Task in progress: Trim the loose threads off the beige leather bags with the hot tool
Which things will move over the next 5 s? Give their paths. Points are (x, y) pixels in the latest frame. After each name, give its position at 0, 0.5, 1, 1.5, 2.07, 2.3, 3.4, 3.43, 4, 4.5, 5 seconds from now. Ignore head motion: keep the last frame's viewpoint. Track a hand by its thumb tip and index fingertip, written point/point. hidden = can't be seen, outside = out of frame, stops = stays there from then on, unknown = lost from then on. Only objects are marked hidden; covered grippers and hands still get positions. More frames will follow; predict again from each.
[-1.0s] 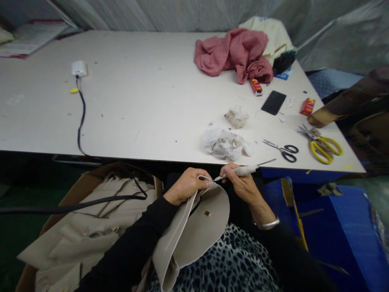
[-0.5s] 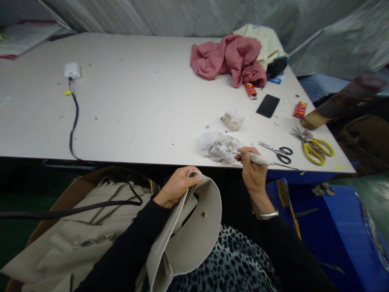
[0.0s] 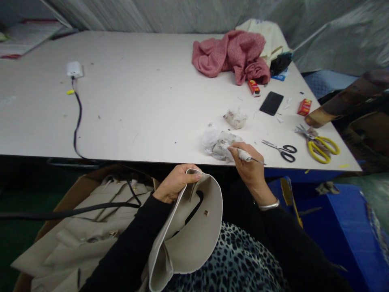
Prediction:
beige leather bag: (188, 229) (188, 229) (188, 230) (190, 229) (164, 219) (156, 209) (170, 222) (169, 223) (169, 227) (175, 213) (179, 216)
white pen-shaped hot tool: (244, 155) (247, 170) (240, 169) (238, 202) (260, 190) (251, 201) (233, 227) (233, 229) (235, 222) (235, 226) (231, 225)
left hand: (205, 177)/(200, 176) (206, 177)/(201, 177) (207, 179)/(203, 179) (206, 179)/(202, 178) (152, 154)/(147, 157) (114, 169)/(108, 170) (138, 229)/(124, 235) (137, 233)/(121, 240) (135, 245)/(118, 257) (138, 213)/(132, 213) (142, 210)/(138, 211)
right hand: (230, 148)/(230, 149) (226, 165)/(222, 170) (219, 167)/(216, 172) (211, 193)/(209, 189) (242, 174)/(243, 174) (231, 189)/(235, 188) (213, 223)/(224, 215) (213, 224)/(224, 215) (214, 218)/(227, 210) (218, 218)/(225, 217) (218, 217)/(224, 217)

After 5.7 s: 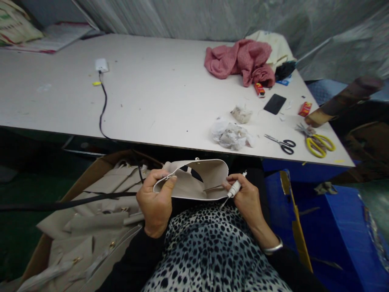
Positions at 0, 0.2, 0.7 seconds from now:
right hand: (224, 183)/(227, 180) (224, 184)/(228, 184) (226, 186)/(232, 188)

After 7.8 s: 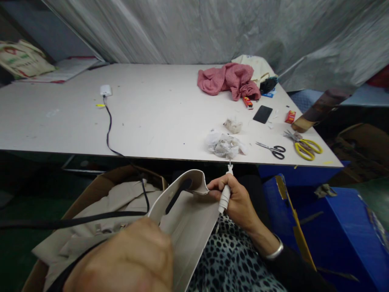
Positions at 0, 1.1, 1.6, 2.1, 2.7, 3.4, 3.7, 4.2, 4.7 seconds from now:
beige leather bag: (182, 227) (188, 213) (190, 215) (193, 204) (204, 196) (204, 193) (204, 196) (206, 201) (209, 202)
white pen-shaped hot tool: (224, 197) (229, 177) (227, 175) (231, 175) (257, 156) (243, 147) (240, 149) (249, 155) (245, 153)
left hand: outside (208, 174)/(211, 174) (212, 172)/(210, 173) (218, 174)/(215, 171) (218, 167)/(217, 168) (218, 163)/(218, 165) (218, 164)/(218, 165) (221, 167)/(221, 168) (225, 172)/(224, 173)
right hand: (210, 192)/(220, 191) (216, 172)/(225, 173) (214, 173)/(223, 170) (218, 171)/(225, 169) (242, 146)/(241, 147) (231, 142)/(231, 145) (229, 143)/(229, 144) (234, 151)/(231, 157) (232, 153)/(233, 164)

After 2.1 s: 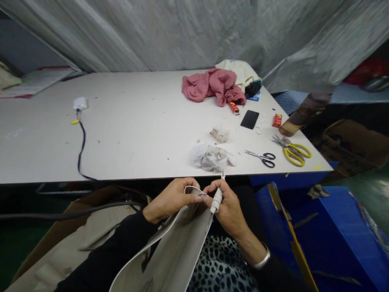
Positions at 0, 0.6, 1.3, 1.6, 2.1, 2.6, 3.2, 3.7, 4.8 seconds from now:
beige leather bag: (171, 247) (188, 228) (189, 224) (189, 227) (191, 234) (193, 236) (186, 233) (184, 236) (185, 241)
white pen-shaped hot tool: (216, 200) (245, 173) (230, 163) (227, 165) (236, 173) (231, 170) (242, 167) (229, 158) (226, 172)
left hand: (203, 200)/(199, 195) (204, 188)/(203, 189) (204, 182)/(205, 184) (205, 184)/(205, 184) (208, 187)/(208, 188) (212, 193)/(211, 194) (201, 185)/(201, 186) (199, 186)/(199, 188) (202, 193)/(201, 193)
right hand: (202, 197)/(210, 193) (228, 163)/(227, 162) (216, 158)/(217, 159) (214, 159)/(215, 159) (220, 170)/(217, 176) (217, 172)/(220, 183) (227, 160)/(225, 161) (215, 156)/(216, 158) (210, 175)/(209, 182)

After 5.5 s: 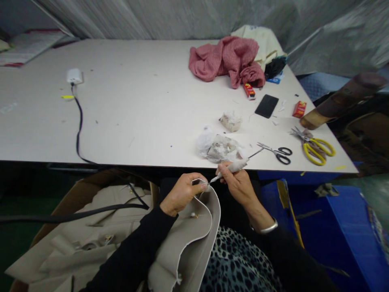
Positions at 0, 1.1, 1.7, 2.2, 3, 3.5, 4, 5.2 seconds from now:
beige leather bag: (188, 241) (154, 215) (152, 217) (157, 209) (149, 213) (151, 216) (150, 242) (154, 252)
white pen-shaped hot tool: (236, 166) (235, 197) (198, 199) (202, 201) (200, 220) (200, 223) (212, 215) (216, 206)
left hand: (208, 187)/(208, 187) (114, 224)/(113, 219) (113, 232)/(109, 231) (120, 225)/(117, 225) (117, 220)/(115, 219) (114, 215)/(115, 220) (93, 266)/(94, 268) (182, 194)/(184, 192)
right hand: (219, 166)/(217, 176) (218, 191)/(224, 183) (187, 198)/(194, 193) (186, 200)/(199, 193) (186, 211)/(195, 207) (185, 214)/(195, 209) (186, 213)/(204, 201) (203, 190)/(209, 188)

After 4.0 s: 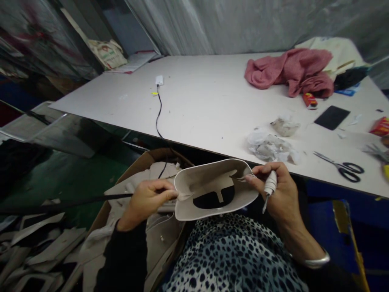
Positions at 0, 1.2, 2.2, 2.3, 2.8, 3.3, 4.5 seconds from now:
beige leather bag: (215, 190) (213, 201) (239, 201) (241, 202) (244, 200) (238, 205) (239, 206)
white pen-shaped hot tool: (270, 184) (273, 181) (310, 168) (307, 167) (301, 158) (320, 160) (298, 186)
left hand: (177, 191)/(175, 194) (237, 168)/(238, 168) (257, 183)/(257, 184) (257, 181)/(256, 184) (258, 182)/(259, 183) (259, 183)/(258, 183) (260, 185)/(258, 185)
right hand: (246, 177)/(262, 174) (261, 166)/(267, 166) (293, 152)/(289, 152) (290, 151)/(288, 151) (284, 146)/(281, 147) (297, 148)/(287, 153) (274, 175)/(268, 184)

